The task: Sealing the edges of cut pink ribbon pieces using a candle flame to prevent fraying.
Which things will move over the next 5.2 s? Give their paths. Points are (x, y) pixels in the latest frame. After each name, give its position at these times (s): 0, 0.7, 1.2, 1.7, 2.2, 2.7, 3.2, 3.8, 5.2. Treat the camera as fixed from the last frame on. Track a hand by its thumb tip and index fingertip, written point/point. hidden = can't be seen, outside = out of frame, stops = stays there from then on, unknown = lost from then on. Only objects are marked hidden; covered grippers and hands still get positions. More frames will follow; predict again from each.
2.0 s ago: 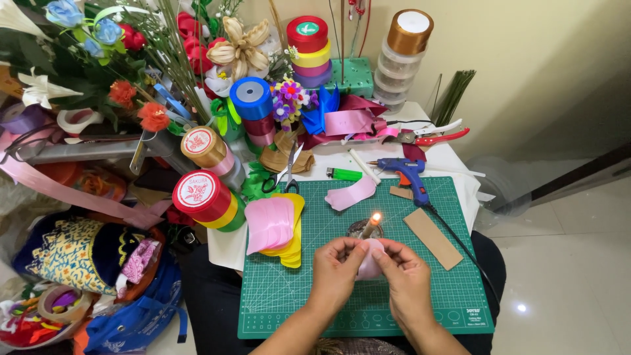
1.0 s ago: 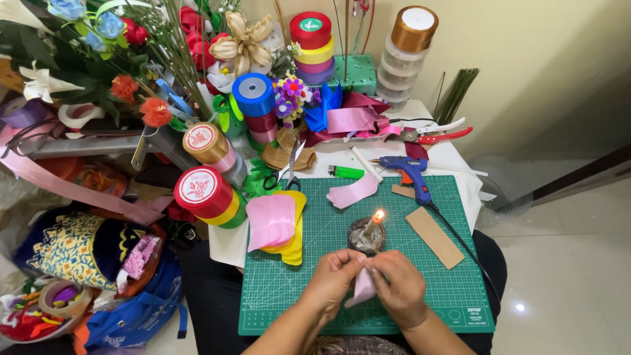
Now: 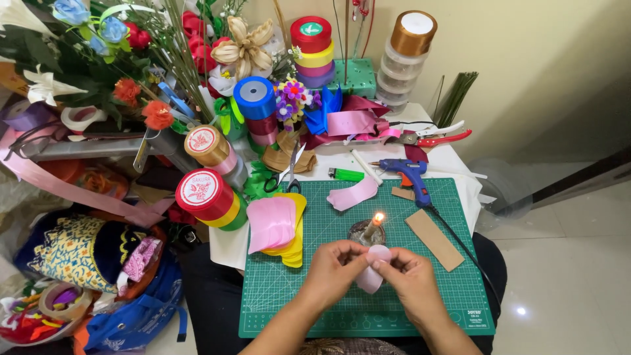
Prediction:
pink ribbon piece: (373, 270) (382, 251) (379, 250) (375, 249) (375, 247) (374, 246) (366, 264) (359, 281) (364, 179)
left hand: (375, 257)/(373, 256) (381, 231)/(384, 237) (375, 231)/(377, 239) (369, 234)/(372, 239) (367, 237)/(369, 242) (366, 240)/(366, 241) (364, 245)/(366, 252) (363, 258)/(364, 265) (355, 171)/(358, 173)
right hand: (373, 262)/(370, 257) (389, 236)/(385, 237) (385, 237)/(382, 239) (380, 233)/(378, 235) (377, 230)/(380, 234) (376, 231)/(378, 234) (372, 248)/(372, 245) (367, 270)/(365, 262) (387, 282)/(374, 287)

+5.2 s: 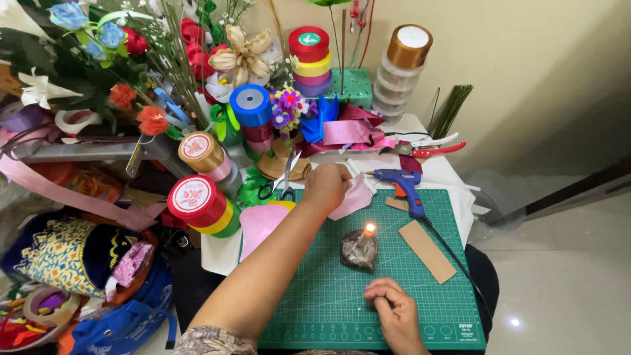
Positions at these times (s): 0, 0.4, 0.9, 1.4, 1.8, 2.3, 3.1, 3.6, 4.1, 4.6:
pink ribbon piece: (355, 192) (347, 204) stops
pink ribbon piece: hidden hidden hidden (263, 237) (253, 244) (236, 222) (264, 240) (253, 227) (347, 280) (370, 270)
left hand: (347, 182)/(351, 184) (358, 202)/(356, 205) (263, 233)/(257, 227) (242, 264)/(248, 250) (246, 252)/(241, 247) (235, 231)/(230, 224) (258, 258)/(261, 252) (249, 233)/(250, 232) (348, 277)/(348, 282) (374, 255)/(373, 260)
right hand: (377, 295)/(364, 300) (375, 294)/(363, 297) (359, 300)/(366, 302) (364, 297)/(373, 299) (363, 297)/(375, 299) (364, 297)/(371, 297) (369, 296)/(359, 287) (362, 297)/(358, 291) (359, 279)/(357, 278) (380, 268)/(379, 266)

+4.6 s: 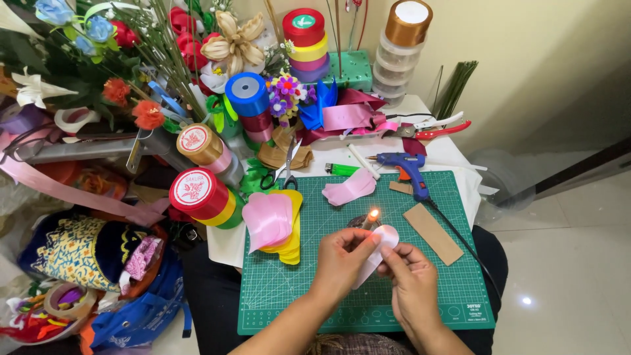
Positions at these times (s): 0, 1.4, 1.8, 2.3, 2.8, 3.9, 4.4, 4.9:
pink ribbon piece: (376, 252) (370, 245) (368, 244) (367, 242) (369, 239) (364, 263) (356, 274) (359, 257)
left hand: (379, 237)/(378, 242) (369, 229)/(370, 234) (365, 231)/(366, 234) (364, 235)/(363, 236) (366, 237)/(363, 240) (358, 249)/(362, 253) (359, 253)/(361, 259) (354, 248)/(356, 246)
right hand: (386, 250)/(385, 248) (380, 241)/(379, 242) (377, 240)/(377, 240) (377, 234)/(377, 233) (377, 228)/(377, 227) (368, 248)/(367, 245) (361, 264)/(364, 264) (352, 280)/(366, 241)

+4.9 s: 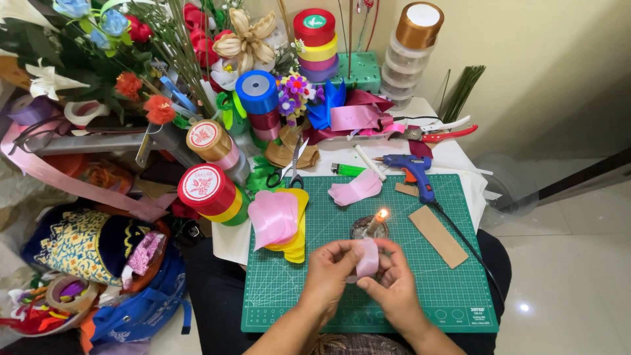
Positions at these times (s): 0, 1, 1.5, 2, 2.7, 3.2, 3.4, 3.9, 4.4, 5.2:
pink ribbon piece: (366, 258) (378, 251) (386, 246) (383, 245) (377, 245) (376, 246) (376, 245) (380, 242) (370, 254) (358, 290)
left hand: (362, 249)/(363, 247) (375, 239)/(375, 239) (386, 232)/(386, 235) (382, 230)/(383, 234) (374, 235)/(376, 237) (372, 239)/(372, 240) (372, 240)/(372, 240) (374, 242)/(372, 244) (365, 240)/(366, 244) (368, 260)/(370, 265)
right hand: (359, 281)/(373, 243) (385, 251)/(383, 247) (393, 240)/(391, 239) (391, 238)/(388, 237) (385, 237)/(382, 235) (382, 232)/(382, 234) (382, 230)/(382, 232) (380, 227)/(383, 228) (376, 245)/(378, 234) (365, 269)/(370, 267)

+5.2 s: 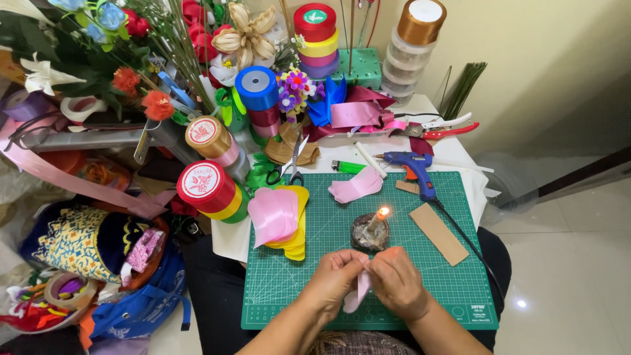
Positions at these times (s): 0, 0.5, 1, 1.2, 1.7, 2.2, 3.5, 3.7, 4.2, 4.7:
pink ribbon piece: (358, 289) (358, 271) (340, 194) (364, 175) (359, 183) stops
pink ribbon piece: hidden hidden hidden hidden hidden (277, 205) (290, 228) (333, 258) (367, 286) (385, 265)
left hand: (368, 258)/(369, 264) (361, 263)/(362, 252) (324, 192)/(330, 190) (353, 168)/(355, 171) (364, 196)/(353, 190) (293, 226)/(292, 215) (285, 256)/(281, 226) (342, 281)/(350, 269) (361, 264)/(359, 265) (388, 243)/(386, 252)
right hand: (365, 268)/(370, 266) (372, 265)/(379, 246) (386, 278)/(386, 280) (385, 276)/(384, 279) (386, 275)/(380, 275) (392, 272)/(384, 276) (351, 284)/(341, 280) (347, 261)/(339, 275) (368, 274)/(368, 281) (396, 249)/(389, 245)

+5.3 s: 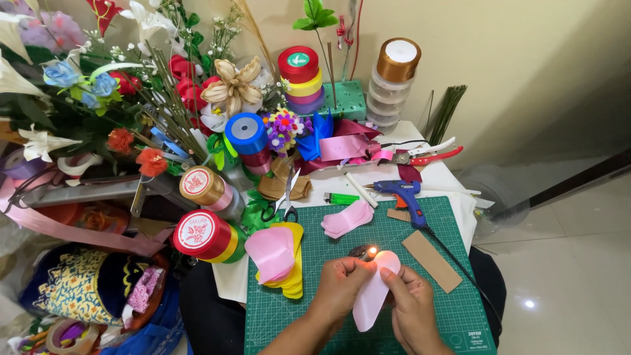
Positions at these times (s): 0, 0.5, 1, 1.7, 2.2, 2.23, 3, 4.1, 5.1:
pink ribbon piece: (375, 291) (370, 292) (366, 293) (360, 291) (366, 288) (366, 288) (364, 315) (351, 295) (378, 297)
left hand: (375, 264)/(375, 278) (370, 266)/(368, 280) (364, 268)/(366, 280) (354, 265)/(357, 279) (353, 267)/(356, 281) (353, 267)/(356, 281) (361, 276)/(363, 280) (339, 277)/(335, 261) (379, 270)/(381, 280)
right hand: (385, 271)/(377, 270) (381, 272)/(372, 270) (375, 271)/(367, 276) (365, 267)/(368, 282) (365, 262)/(369, 278) (365, 262)/(368, 278) (368, 276)/(366, 273) (359, 318)/(357, 312) (388, 276)/(392, 292)

